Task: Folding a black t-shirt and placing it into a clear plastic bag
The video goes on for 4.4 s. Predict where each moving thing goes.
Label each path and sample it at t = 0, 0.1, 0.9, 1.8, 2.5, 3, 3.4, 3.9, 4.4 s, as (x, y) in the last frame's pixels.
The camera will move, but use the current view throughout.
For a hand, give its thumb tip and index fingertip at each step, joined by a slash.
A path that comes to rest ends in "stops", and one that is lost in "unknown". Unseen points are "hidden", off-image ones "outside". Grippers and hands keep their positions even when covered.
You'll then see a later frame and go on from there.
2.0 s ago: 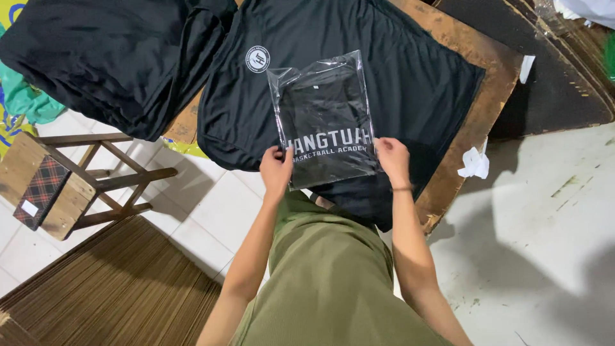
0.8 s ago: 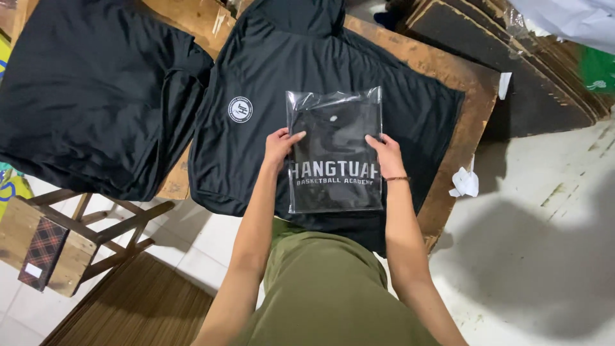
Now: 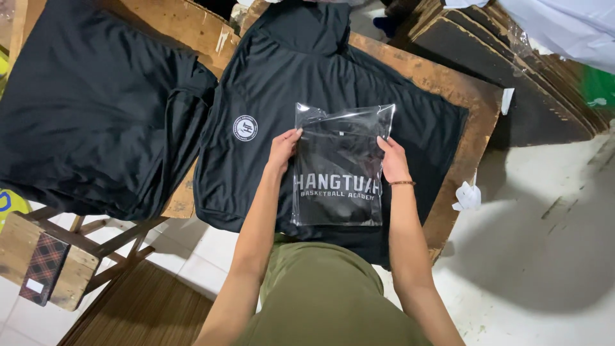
black t-shirt in clear plastic bag: (340, 166) (340, 165) (351, 162) (353, 173) (352, 188) (355, 172) (355, 162) (353, 162) (351, 183)
left hand: (304, 133)/(303, 134) (304, 133)/(303, 129) (314, 165)/(308, 161) (323, 189)/(317, 186) (330, 217)/(321, 215) (328, 204)/(320, 197) (328, 194)/(321, 189) (325, 199)/(318, 192) (310, 188)/(295, 182)
right hand: (376, 137)/(376, 132) (379, 137)/(378, 134) (380, 162)/(385, 162) (377, 196)/(381, 190) (373, 221)/(377, 212) (375, 208)/(381, 203) (381, 197)/(386, 193) (378, 200)/(383, 194) (390, 197)/(393, 191)

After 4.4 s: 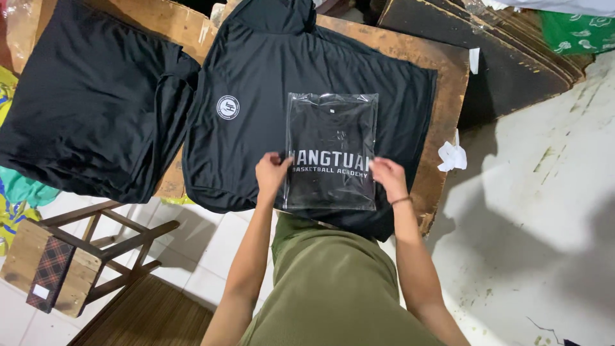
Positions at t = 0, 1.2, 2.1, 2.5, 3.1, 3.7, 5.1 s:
black t-shirt in clear plastic bag: (331, 152) (331, 144) (329, 137) (329, 142) stops
left hand: (291, 158)/(278, 156) (306, 117)/(301, 108) (317, 113)/(305, 93) (326, 129)/(311, 108) (330, 122)/(315, 98) (327, 118)/(314, 98) (302, 104)/(295, 104)
right hand: (371, 162)/(375, 159) (354, 115)/(360, 108) (349, 112)/(361, 96) (329, 131)/(351, 109) (330, 119)/(351, 97) stops

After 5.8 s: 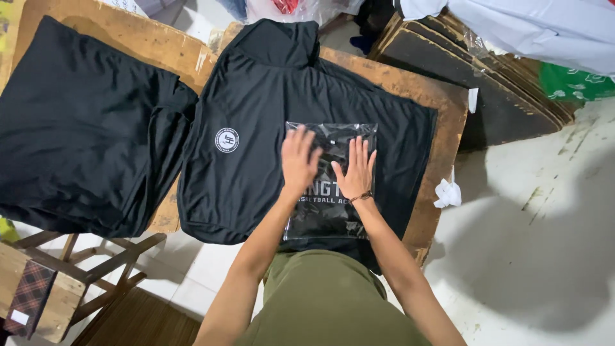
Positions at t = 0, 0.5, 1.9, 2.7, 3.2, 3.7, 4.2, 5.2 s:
black t-shirt in clear plastic bag: (330, 181) (328, 180) (331, 182) (328, 177) (330, 177) (334, 212) (349, 278) (320, 183)
left hand: (318, 148)/(311, 132) (323, 157)/(309, 134) (325, 193)/(316, 173) (297, 207)/(287, 206) (299, 218)/(287, 207) (293, 259)/(288, 223) (301, 289)/(294, 281) (281, 175)/(272, 174)
right hand: (332, 162)/(352, 139) (333, 163)/(353, 141) (326, 202)/(336, 178) (358, 211)/(366, 207) (362, 219)/(368, 211) (376, 254)/(386, 220) (407, 271)/(410, 267) (356, 186)/(363, 181)

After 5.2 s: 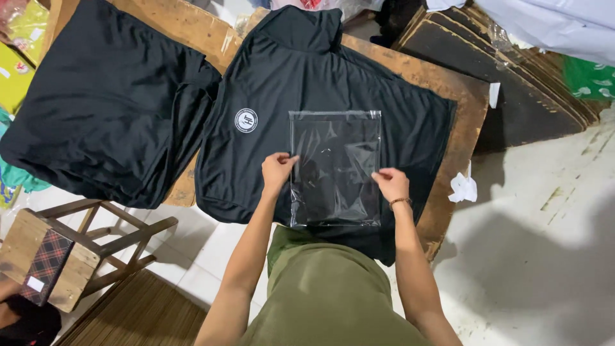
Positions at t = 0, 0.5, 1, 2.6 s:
black t-shirt in clear plastic bag: (335, 169) (333, 166) (329, 156) (332, 159)
thin adhesive backing strip: hidden (334, 110) (328, 105) (472, 158)
left hand: (298, 158)/(288, 156) (297, 114)/(292, 115) (295, 113)/(291, 108) (289, 108)/(288, 109)
right hand: (371, 174)/(379, 171) (374, 120)/(378, 122) (363, 101)/(363, 105) (471, 181)/(486, 175)

